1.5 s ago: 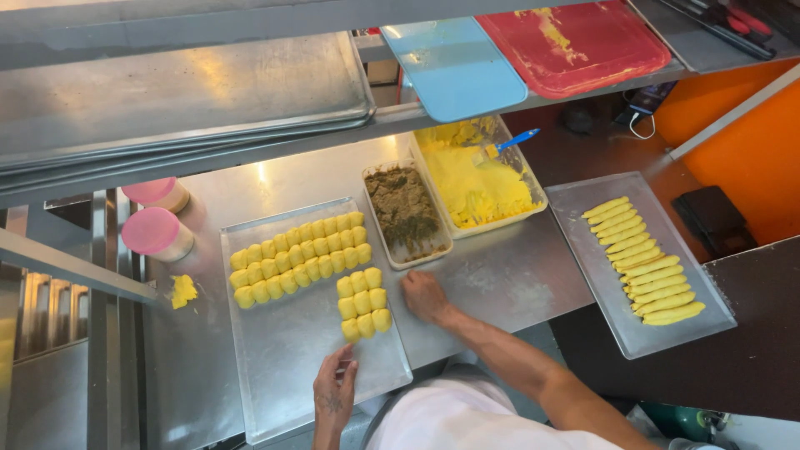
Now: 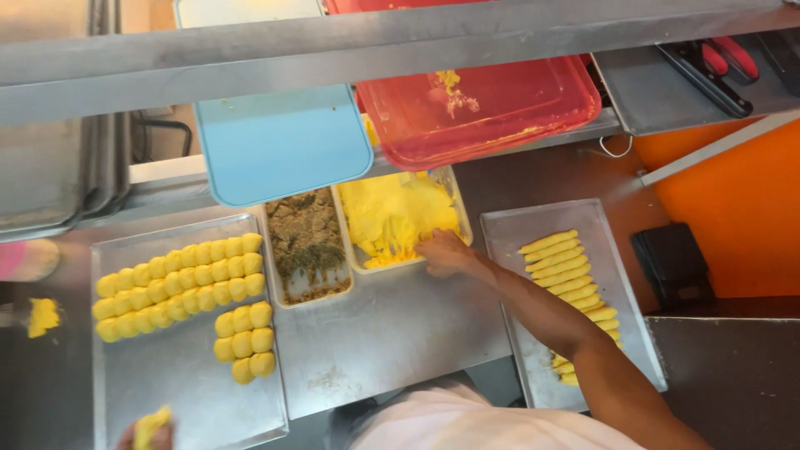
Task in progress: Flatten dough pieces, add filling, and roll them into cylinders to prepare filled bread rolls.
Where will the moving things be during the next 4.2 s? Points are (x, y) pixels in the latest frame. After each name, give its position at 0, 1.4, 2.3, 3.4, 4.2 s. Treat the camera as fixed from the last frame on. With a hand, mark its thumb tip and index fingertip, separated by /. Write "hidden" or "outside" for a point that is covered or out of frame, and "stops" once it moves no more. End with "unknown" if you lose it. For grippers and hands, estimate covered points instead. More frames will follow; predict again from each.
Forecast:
yellow dough piece: (151, 427) (405, 343) (407, 338) (395, 342) (400, 350)
left hand: (188, 411)/(157, 413) (408, 344)/(400, 330) (397, 333)/(393, 324) (366, 355)/(365, 347) (379, 368)/(372, 352)
right hand: (432, 261)/(423, 255) (449, 297)/(434, 304) (426, 381)/(419, 354) (364, 389)/(368, 357) (393, 388)/(399, 357)

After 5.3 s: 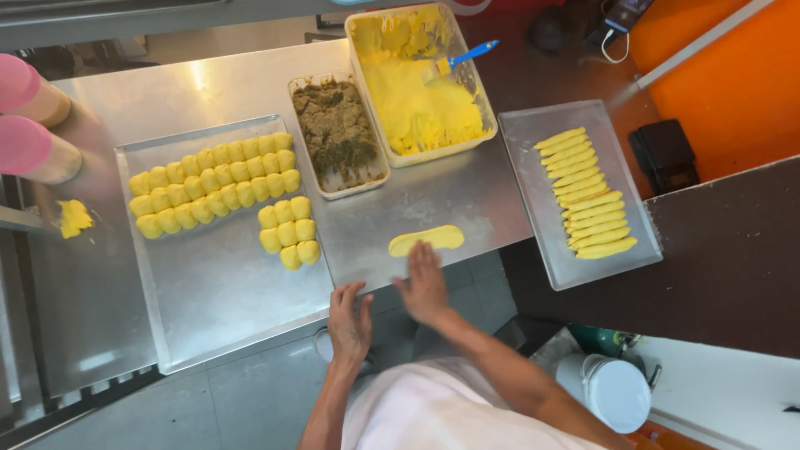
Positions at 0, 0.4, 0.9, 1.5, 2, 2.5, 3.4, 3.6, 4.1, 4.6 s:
left hand: (371, 293)/(367, 279) (437, 232)/(434, 218) (417, 235)/(408, 228) (384, 196)/(378, 196) (376, 207)/(376, 195) (374, 199)/(373, 189) (350, 280)/(353, 270) (375, 307)/(375, 298) (390, 276)/(387, 270) (371, 235)/(374, 221)
right hand: (393, 275)/(405, 250) (454, 268)/(455, 241) (423, 236)/(434, 222) (396, 191)/(404, 178) (350, 183)/(352, 186) (356, 170)/(357, 171) (404, 243)/(390, 223) (417, 246)/(399, 227) (453, 237)/(431, 224) (411, 245)/(408, 230)

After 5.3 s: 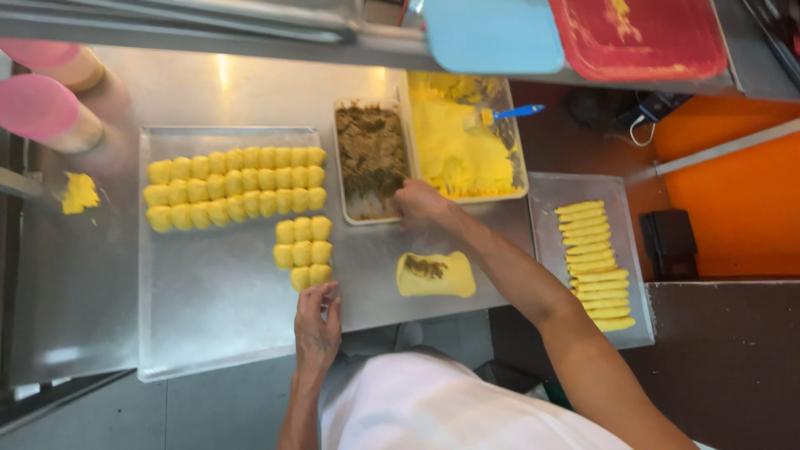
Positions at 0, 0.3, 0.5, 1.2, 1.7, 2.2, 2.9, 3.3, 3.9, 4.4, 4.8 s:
left hand: (336, 300)/(338, 288) (389, 344)/(385, 332) (416, 348)/(412, 334) (354, 319)/(355, 308) (381, 300)/(387, 287) (360, 320)/(362, 308) (340, 348)/(344, 334) (392, 348)/(388, 332) (379, 335)/(382, 323) (337, 330)/(345, 319) (342, 338)/(351, 327)
right hand: (405, 228)/(406, 216) (450, 287)/(450, 256) (438, 307)/(445, 271) (445, 300)/(461, 268) (399, 252)/(397, 227) (419, 218)/(414, 216) (415, 219)/(417, 211) (481, 285)/(481, 262) (435, 305)/(453, 276) (385, 295)/(415, 272) (374, 301)/(397, 279)

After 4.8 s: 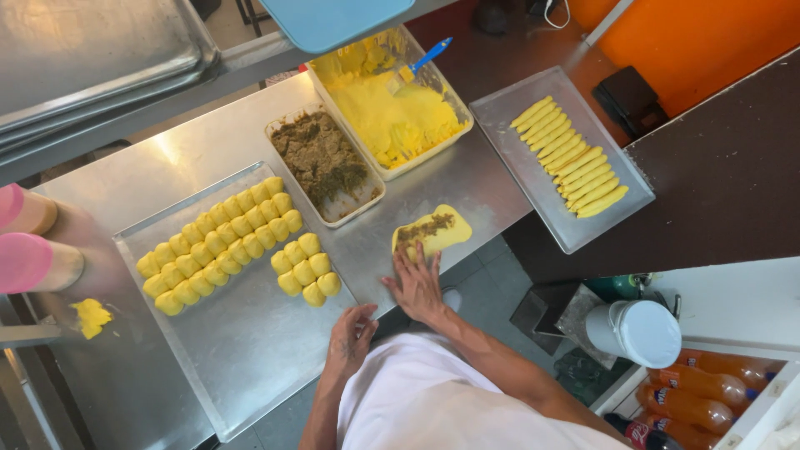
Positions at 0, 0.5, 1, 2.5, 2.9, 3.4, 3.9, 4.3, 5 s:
left hand: (375, 322)/(377, 309) (393, 311)/(393, 298) (400, 310)/(400, 298) (400, 236)/(390, 230) (400, 296)/(393, 289) (384, 310)/(379, 300) (407, 308)/(402, 298) (422, 314)/(416, 304) (394, 328)/(388, 319)
right hand: (386, 278)/(397, 251) (415, 268)/(415, 240) (425, 259)/(434, 233) (425, 218)/(419, 197) (373, 186)/(358, 189) (377, 218)/(372, 207) (385, 246)/(360, 241) (396, 227)/(397, 223) (366, 258)/(356, 235)

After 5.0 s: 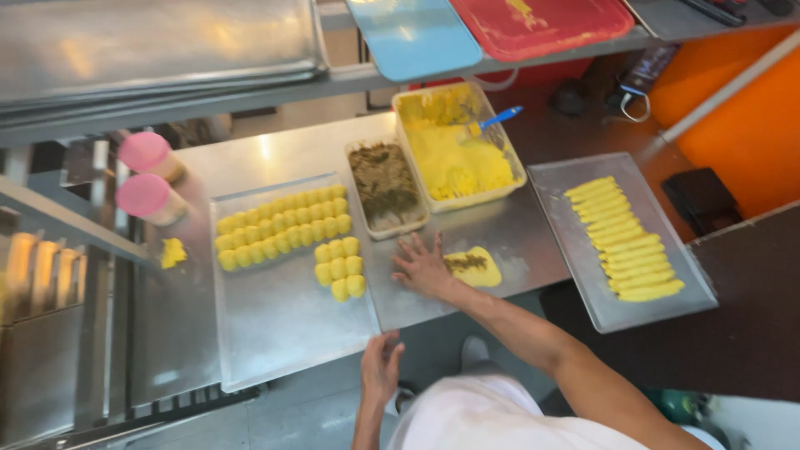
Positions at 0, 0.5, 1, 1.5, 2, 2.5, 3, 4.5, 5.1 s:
yellow dough piece: (468, 267) (473, 265) (491, 260) (475, 270) (481, 266) (490, 280) (499, 284) hidden hidden
left hand: (401, 343)/(398, 333) (450, 266)/(422, 247) (456, 279)/(433, 263) (469, 295)/(441, 272) (477, 304)/(454, 284) (488, 316)/(469, 288) (492, 315)/(478, 292) (347, 306)/(336, 302) (345, 278)/(335, 287)
right hand: (395, 272)/(393, 250) (537, 249)/(531, 245) (494, 246)/(487, 243) (477, 272)/(460, 258) (483, 283)/(464, 273) (500, 281)/(480, 270) (521, 280)/(503, 268) (504, 191)/(501, 196) (503, 202)/(500, 187)

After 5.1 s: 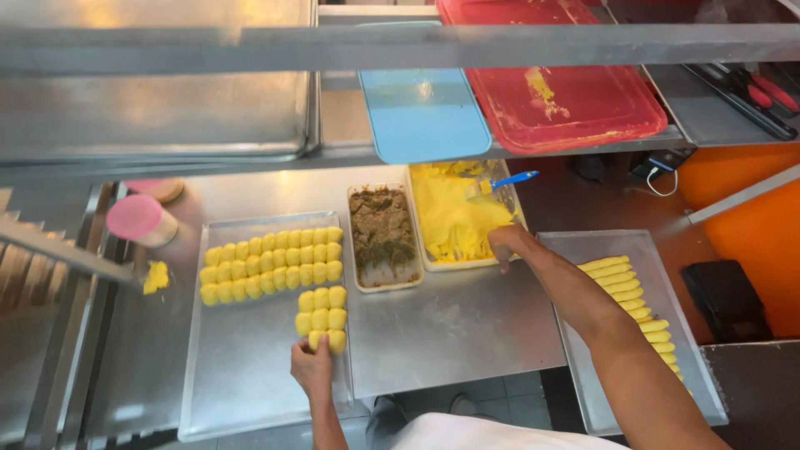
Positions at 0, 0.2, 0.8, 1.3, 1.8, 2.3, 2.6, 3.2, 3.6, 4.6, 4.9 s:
yellow dough piece: (318, 340) (324, 350) (472, 344) (473, 346) (479, 350) (469, 356) (457, 354) (468, 356) (506, 346) (450, 354) (457, 367)
left hand: (324, 338)/(312, 344) (333, 344)/(320, 343) (459, 330)/(456, 324) (458, 339)/(453, 332) (465, 348)/(461, 330) (458, 354)/(459, 341) (430, 353)/(430, 344) (439, 352)/(422, 342) (492, 342)/(485, 327) (408, 372)/(406, 354) (433, 358)/(430, 341)
right hand: (504, 275)/(505, 257) (496, 260)/(504, 247) (498, 340)/(478, 340) (481, 383)/(473, 356) (483, 379)/(480, 350) (460, 378)/(472, 351) (425, 387)/(430, 356) (490, 384)/(493, 355) (522, 366)/(525, 346) (406, 397)/(419, 365) (408, 403)/(414, 382)

